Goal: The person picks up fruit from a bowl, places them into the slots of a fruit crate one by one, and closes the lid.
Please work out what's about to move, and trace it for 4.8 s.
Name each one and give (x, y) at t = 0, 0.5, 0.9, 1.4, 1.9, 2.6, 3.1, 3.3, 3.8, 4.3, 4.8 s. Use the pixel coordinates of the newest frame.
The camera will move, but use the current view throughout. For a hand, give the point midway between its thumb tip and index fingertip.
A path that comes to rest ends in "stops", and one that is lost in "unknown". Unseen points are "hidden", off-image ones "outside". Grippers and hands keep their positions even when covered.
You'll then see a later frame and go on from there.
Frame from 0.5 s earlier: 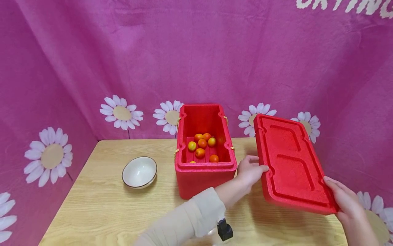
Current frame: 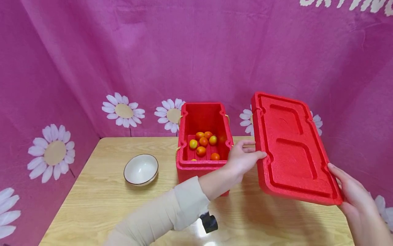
red foam box lid: (292, 146) (261, 135) (228, 116) (213, 98) (215, 87) (213, 82) (210, 117) (209, 128) stops
left hand: (261, 147) (229, 135) (201, 124) (185, 114) (182, 109) (177, 103) (175, 110) (178, 116) (180, 125) (181, 140) (182, 137)

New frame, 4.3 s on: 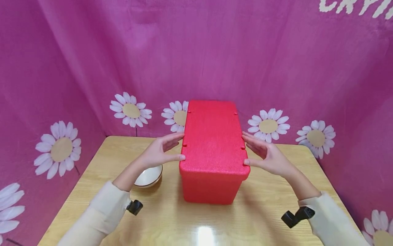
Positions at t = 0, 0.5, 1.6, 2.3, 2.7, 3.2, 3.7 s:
left hand: (187, 145) (188, 141) (197, 143) (198, 142) (202, 115) (202, 118) (204, 118)
right hand: (244, 149) (243, 144) (234, 148) (233, 146) (226, 115) (226, 117) (228, 118)

